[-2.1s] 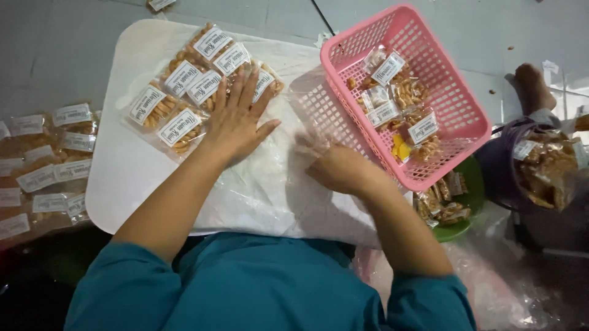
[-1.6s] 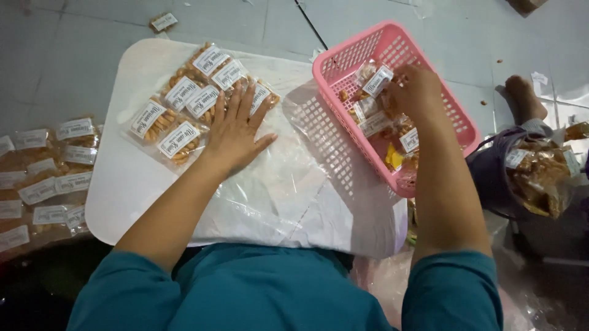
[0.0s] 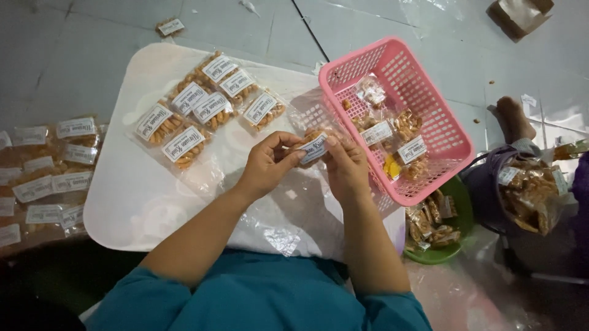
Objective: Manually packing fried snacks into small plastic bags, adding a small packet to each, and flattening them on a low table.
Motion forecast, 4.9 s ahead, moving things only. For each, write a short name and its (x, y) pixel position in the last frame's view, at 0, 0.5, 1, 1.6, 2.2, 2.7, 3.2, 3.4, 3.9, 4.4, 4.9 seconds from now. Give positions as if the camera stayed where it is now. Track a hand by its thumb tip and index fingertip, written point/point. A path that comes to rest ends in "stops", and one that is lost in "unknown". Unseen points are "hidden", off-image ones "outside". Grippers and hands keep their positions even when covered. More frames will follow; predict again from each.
labelled snack packet: (313, 147) (302, 156) (291, 161) (285, 157) (302, 176) (328, 198) (297, 175) (282, 168) (240, 147) (232, 133) (231, 139)
left hand: (305, 155)/(302, 141) (306, 156)/(303, 149) (294, 149)/(296, 153) (281, 138)/(277, 137) (305, 154)/(299, 130) (303, 196)/(303, 166) (298, 173)/(308, 149) (303, 172)/(310, 145) (311, 175)/(319, 147) (311, 176)/(322, 148) (299, 180)/(302, 150)
right hand: (331, 134)/(325, 142) (320, 145)/(308, 134) (315, 148)/(305, 138) (300, 164)/(305, 137) (311, 188)/(306, 183) (339, 203)/(337, 204) (311, 184)/(307, 183) (295, 172)/(296, 172) (267, 161)/(256, 148) (258, 171)/(248, 158) (258, 164)/(248, 151)

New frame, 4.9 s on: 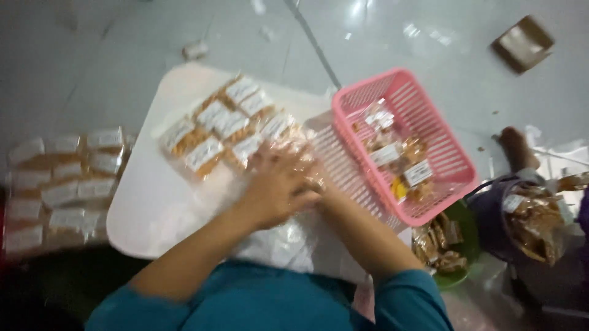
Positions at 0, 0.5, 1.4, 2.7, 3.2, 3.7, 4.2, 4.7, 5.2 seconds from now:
labelled snack packet: (414, 150) (414, 150) (414, 150) (308, 178) (319, 208) (331, 207) (322, 200) (302, 176) (305, 201)
left hand: (311, 192)/(314, 163) (276, 156)/(273, 124) (267, 164)/(270, 137) (314, 191)/(318, 156) (329, 225)/(321, 220) (319, 230)/(307, 224) (328, 204)/(325, 194) (306, 169)/(299, 173) (309, 181)/(308, 199)
right hand: (270, 176)/(261, 162) (270, 166)/(261, 155) (382, 205)/(374, 194) (312, 199)/(323, 174) (324, 190)/(325, 184) (347, 176)/(344, 178) (330, 169)/(336, 154) (307, 203)/(320, 161) (316, 180)/(314, 159)

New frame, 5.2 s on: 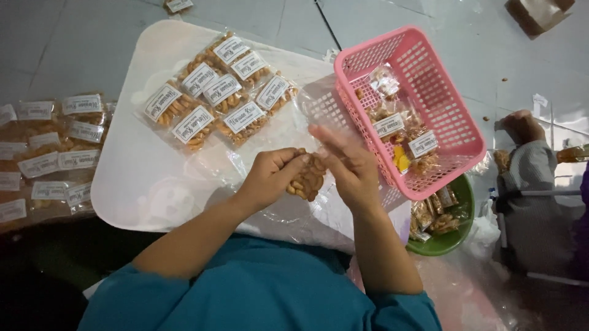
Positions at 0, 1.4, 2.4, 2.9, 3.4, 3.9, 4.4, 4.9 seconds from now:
labelled snack packet: (305, 176) (311, 172) (338, 196) (286, 170) (230, 142) (217, 145) hidden hidden
left hand: (308, 154)/(307, 174) (300, 175)/(301, 160) (302, 185)/(306, 159) (309, 173)/(316, 146) (309, 168)/(316, 138) (309, 172)/(318, 141) (231, 128)/(234, 106) (231, 132)/(234, 111)
right hand: (316, 153)/(314, 130) (364, 161)/(338, 145) (344, 198)/(348, 193) (305, 166)/(296, 156) (280, 137)/(257, 137) (242, 149)/(233, 144) (245, 163)/(233, 143) (261, 184)/(240, 151)

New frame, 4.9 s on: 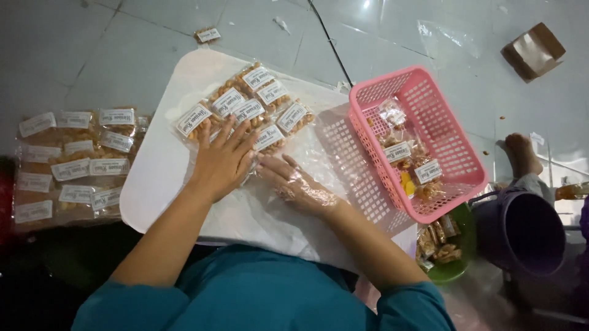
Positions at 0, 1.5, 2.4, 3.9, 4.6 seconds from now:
labelled snack packet: (397, 151) (397, 151) (397, 151) (390, 153) (372, 156)
left hand: (252, 154)/(255, 135) (268, 161)/(264, 136) (314, 158)/(308, 130) (397, 175)/(404, 137) (370, 174)/(364, 152)
right hand: (278, 203)/(259, 172) (277, 190)/(274, 159) (402, 188)/(399, 176) (402, 163)/(408, 152) (399, 160)/(418, 130)

